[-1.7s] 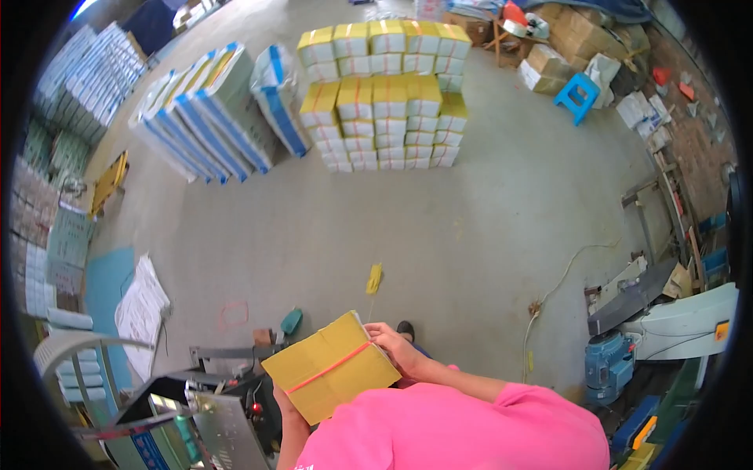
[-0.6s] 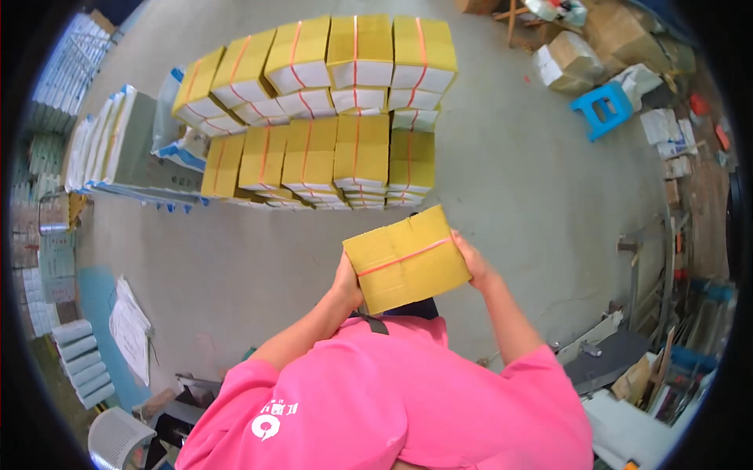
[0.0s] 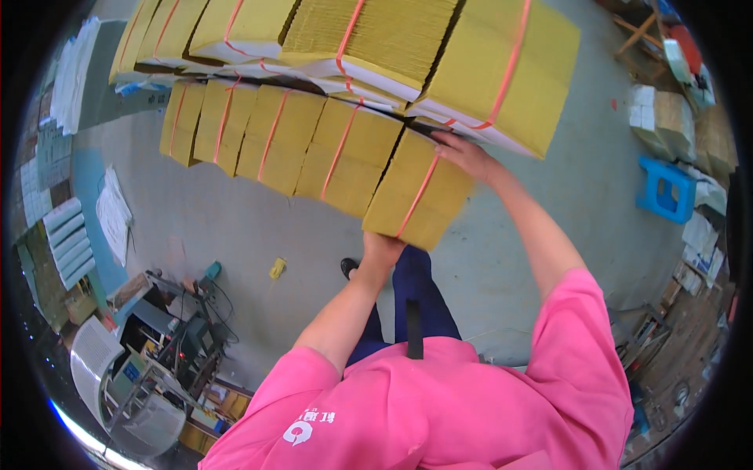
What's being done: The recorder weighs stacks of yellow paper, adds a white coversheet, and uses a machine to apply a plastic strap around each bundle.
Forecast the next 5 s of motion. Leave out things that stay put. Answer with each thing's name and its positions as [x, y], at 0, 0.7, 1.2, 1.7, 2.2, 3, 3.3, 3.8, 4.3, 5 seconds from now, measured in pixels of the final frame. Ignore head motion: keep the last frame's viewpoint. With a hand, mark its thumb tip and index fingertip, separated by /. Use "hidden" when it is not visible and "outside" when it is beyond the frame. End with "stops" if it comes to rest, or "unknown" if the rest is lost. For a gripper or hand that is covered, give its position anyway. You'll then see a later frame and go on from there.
teal digital scale: hidden hidden hidden [274, 469] [274, 469] [274, 469] [276, 468] [273, 466] [260, 463] [260, 461]
pile of white sheets: hidden hidden hidden outside outside outside outside [261, 469] [249, 463] [245, 464]
left hand: [377, 206]/[394, 199] [360, 219]/[360, 215] [310, 331]/[313, 321] [318, 406]/[321, 398] [361, 397]/[365, 391] outside/[304, 468] outside/[302, 466] outside/[298, 467] outside/[283, 466] [232, 457]/[232, 458]
right hand: [437, 151]/[434, 134] [467, 165]/[475, 152] [414, 262]/[416, 261] [313, 275]/[313, 270] [244, 337]/[248, 335] [241, 420]/[244, 419] [243, 452]/[247, 450] [251, 454]/[256, 452] [239, 452]/[241, 449] [226, 441]/[225, 442]

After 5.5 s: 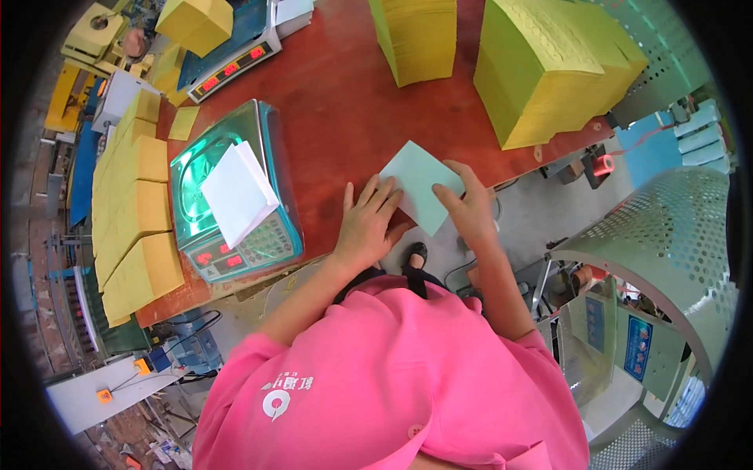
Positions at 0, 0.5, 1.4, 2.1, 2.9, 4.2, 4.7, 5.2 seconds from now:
pile of white sheets: [239, 193] [239, 188] [244, 188] [246, 188] [254, 190] [256, 192] [255, 207] [255, 207]
white coversheet: [421, 186] [395, 181] [386, 178] [386, 177] [387, 176] [387, 172] [430, 179] [450, 192]
white coversheet: hidden hidden hidden hidden [233, 185] [230, 181] [226, 179] outside
left hand: [405, 227]/[396, 193] [276, 214]/[255, 181] [257, 213]/[252, 188] [244, 200]/[265, 174] [238, 189]/[241, 180] [242, 182]/[243, 178] [181, 196]/[179, 185] [349, 6]/[351, 12]
right hand: [437, 187]/[444, 171] [434, 178]/[436, 180] [423, 176]/[423, 176] [424, 176]/[425, 176] [424, 175]/[425, 176] [424, 172]/[425, 172] [463, 192]/[466, 188] [479, 210]/[480, 213]

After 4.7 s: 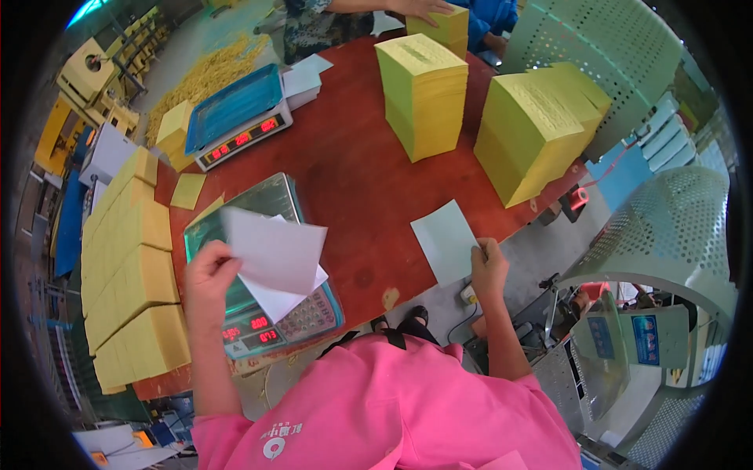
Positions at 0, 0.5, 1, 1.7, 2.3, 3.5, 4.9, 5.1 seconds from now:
white coversheet: [447, 242] [464, 251] [464, 247] [454, 252] [453, 253] [519, 228] [491, 308] [522, 374]
white coversheet: [274, 250] [476, 94] [524, 106] [523, 106] [526, 106] [514, 103] [494, 225] hidden
yellow paper stack: [526, 141] [526, 141] [526, 141] [526, 141] [526, 141] [526, 141] [498, 271] [528, 341]
left hand: [223, 266]/[222, 253] [420, 100]/[418, 104] [498, 96]/[495, 107] [497, 100]/[498, 112] [500, 98]/[500, 111] [509, 55]/[495, 52] [523, 210]/[524, 197] [542, 291]/[547, 281]
right hand: [476, 249]/[478, 245] [490, 262]/[492, 264] [491, 255]/[494, 256] [480, 254]/[482, 253] [479, 256]/[480, 253] [542, 228]/[540, 224] [506, 326]/[504, 324] [535, 388]/[532, 383]

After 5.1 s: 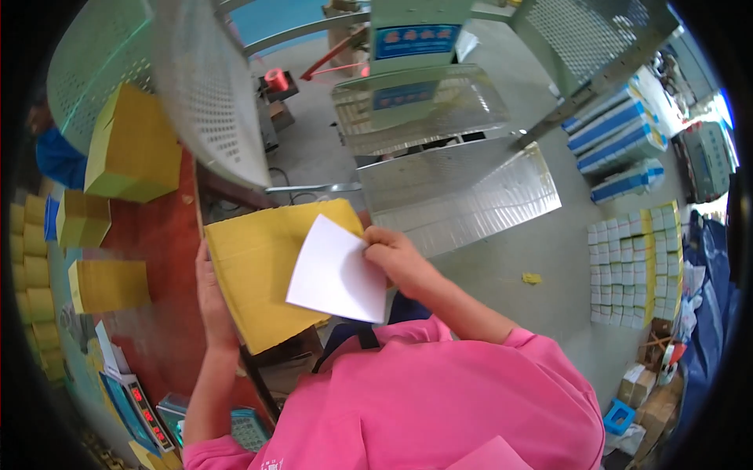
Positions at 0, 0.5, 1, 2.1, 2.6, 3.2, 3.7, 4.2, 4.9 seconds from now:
white coversheet: [337, 270] [514, 176] [514, 177] [520, 175] [531, 181] hidden hidden hidden hidden
yellow paper stack: [280, 273] [489, 184] [494, 182] [504, 177] [509, 173] [503, 159] [511, 138] [521, 129] [524, 129]
left hand: [211, 264]/[219, 238] [423, 195]/[419, 185] [417, 193]/[417, 191] [425, 194]/[428, 193] [420, 195]/[426, 194] [418, 193]/[417, 189] [455, 174]/[439, 164] [450, 170]/[434, 159] [444, 174]/[439, 167]
right hand: [368, 252]/[361, 253] [531, 173]/[525, 172] [520, 180]/[515, 183] [519, 170]/[511, 176] [526, 165]/[514, 165] [530, 152]/[517, 147] [541, 149]/[539, 143] [522, 144]/[518, 111] [491, 149]/[483, 107]

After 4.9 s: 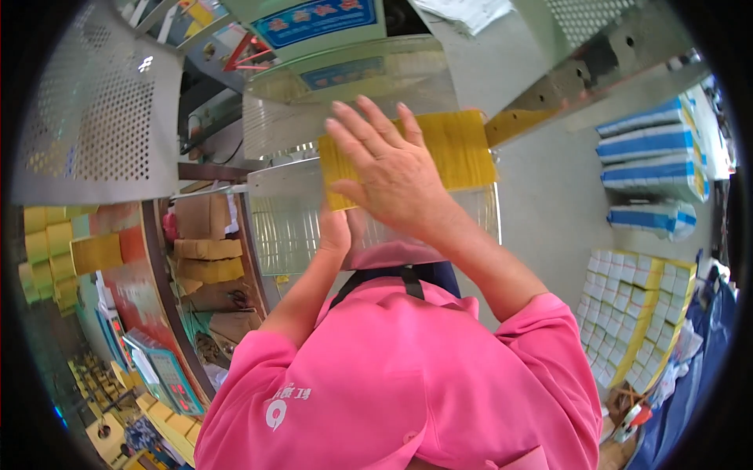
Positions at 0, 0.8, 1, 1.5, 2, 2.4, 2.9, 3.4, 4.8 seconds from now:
white coversheet: hidden hidden hidden [459, 175] hidden hidden hidden hidden [434, 173]
yellow paper stack: [408, 159] [410, 159] [409, 157] [391, 198] [396, 199] [395, 184] [390, 140] [391, 140] [377, 199]
left hand: [333, 186]/[344, 173] [334, 177]/[342, 166] [339, 175]/[345, 164] [310, 194]/[334, 194] [311, 198]/[323, 190] [323, 185]/[346, 172] [332, 143]/[334, 126] [338, 143]/[341, 130] [325, 205]/[326, 196]
right hand: [340, 185]/[338, 123] [515, 198]/[522, 173] [474, 190]/[476, 165] [454, 186]/[455, 171] [467, 184]/[457, 176] [462, 171]/[454, 151] [454, 131]/[447, 111] [451, 132]/[445, 112] [425, 199]/[432, 176]

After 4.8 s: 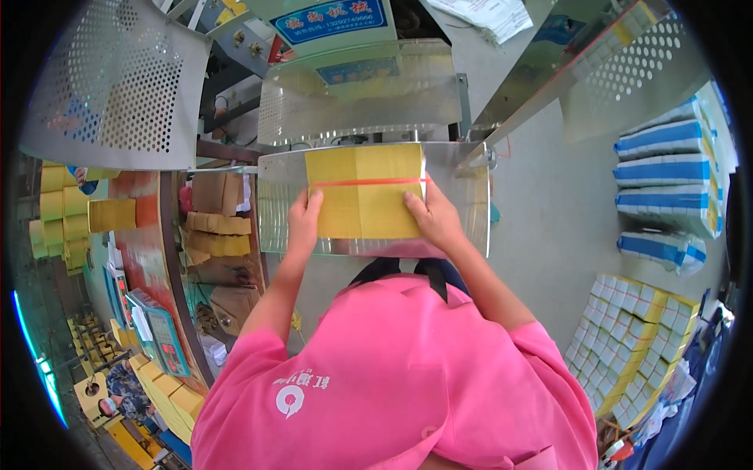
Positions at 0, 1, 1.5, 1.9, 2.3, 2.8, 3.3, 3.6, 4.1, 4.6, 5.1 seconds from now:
white coversheet: [422, 172] [411, 177] [407, 179] [476, 284] [529, 368] [600, 346] hidden hidden hidden hidden hidden
yellow paper stack: [366, 192] [365, 208] [360, 197] [440, 296] [520, 366] [598, 337] [644, 323] [661, 321] [666, 309] hidden hidden
left hand: [318, 194]/[321, 186] [311, 204]/[309, 199] [313, 180]/[327, 182] [400, 253]/[411, 256] [515, 325]/[512, 321] [605, 297]/[601, 305] [641, 292]/[636, 299] [654, 298]/[651, 302] [643, 299]/[630, 295] [533, 367]/[529, 359] [445, 405]/[449, 396]
right hand: [409, 195]/[421, 174] [434, 198]/[430, 200] [413, 189]/[410, 184] [480, 299]/[479, 286] [534, 378]/[535, 366] [600, 349]/[597, 341] [650, 326]/[645, 321] [665, 319]/[663, 313] [665, 314]/[670, 307] [597, 316]/[593, 311] [498, 341]/[493, 336]

